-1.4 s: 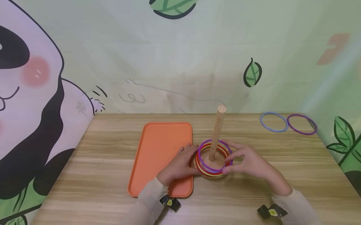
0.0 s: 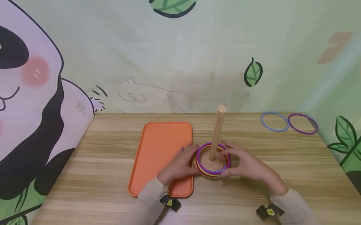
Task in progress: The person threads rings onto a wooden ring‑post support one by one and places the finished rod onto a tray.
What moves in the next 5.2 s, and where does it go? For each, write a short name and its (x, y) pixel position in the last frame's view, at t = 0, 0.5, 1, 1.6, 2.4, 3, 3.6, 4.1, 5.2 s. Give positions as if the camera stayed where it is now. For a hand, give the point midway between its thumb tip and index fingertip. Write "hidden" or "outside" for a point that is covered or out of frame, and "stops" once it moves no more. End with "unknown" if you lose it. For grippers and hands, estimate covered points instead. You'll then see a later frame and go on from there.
blue plastic ring: (275, 122) (275, 122) (275, 122) (275, 122) (266, 133) (267, 130) (267, 127) (269, 124) (270, 118)
right hand: (215, 160) (235, 134) (259, 129) (262, 131) (258, 141) (260, 137) (261, 134) (264, 132) (266, 127)

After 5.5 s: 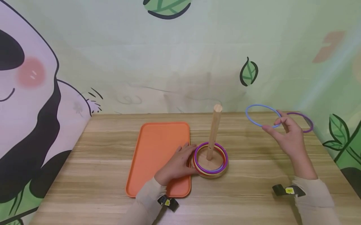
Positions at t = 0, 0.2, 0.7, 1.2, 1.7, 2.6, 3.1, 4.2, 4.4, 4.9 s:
blue plastic ring: (263, 116) (263, 116) (264, 113) (264, 109) (263, 106) (259, 99) (256, 96) (244, 99) (239, 101) (228, 108)
right hand: (261, 125) (261, 124) (262, 122) (262, 119) (262, 116) (260, 112) (257, 110) (247, 113) (243, 115) (234, 122)

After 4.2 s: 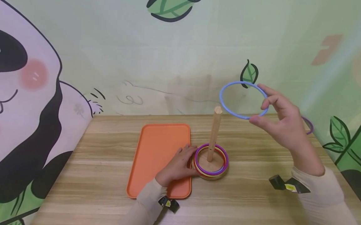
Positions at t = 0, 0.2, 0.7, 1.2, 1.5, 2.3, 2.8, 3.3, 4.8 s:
blue plastic ring: (244, 100) (240, 102) (229, 109) (225, 114) (224, 116) (223, 120) (221, 122) (219, 126) (217, 142)
right hand: (248, 114) (244, 116) (235, 124) (231, 129) (231, 132) (230, 138) (227, 140) (226, 142) (221, 156)

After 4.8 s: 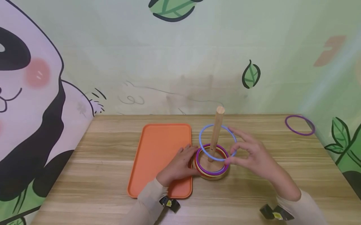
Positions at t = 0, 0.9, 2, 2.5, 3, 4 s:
blue plastic ring: (218, 142) (217, 149) (215, 153) (215, 156) stops
right hand: (223, 157) (223, 162) (219, 164) (218, 166) (216, 166) (231, 141)

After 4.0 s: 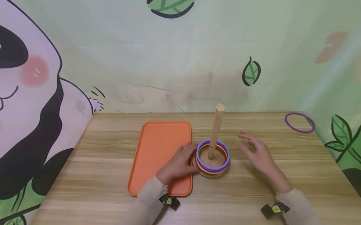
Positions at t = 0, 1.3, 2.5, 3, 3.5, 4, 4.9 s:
purple plastic ring: (300, 122) (293, 123) (296, 127) (295, 125) (299, 121) (300, 116) (299, 105)
right hand: (231, 139) (280, 130) (283, 133) (282, 131) (286, 127) (288, 123) (290, 115)

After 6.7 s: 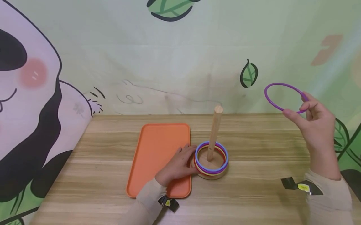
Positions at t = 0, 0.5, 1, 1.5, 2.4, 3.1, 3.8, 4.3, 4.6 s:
purple plastic ring: (287, 98) (283, 95) (276, 92) (268, 88) (247, 94) (236, 99) (228, 107) (224, 114) (222, 118)
right hand: (281, 112) (278, 108) (273, 107) (266, 104) (249, 110) (240, 114) (233, 121) (229, 128) (228, 132)

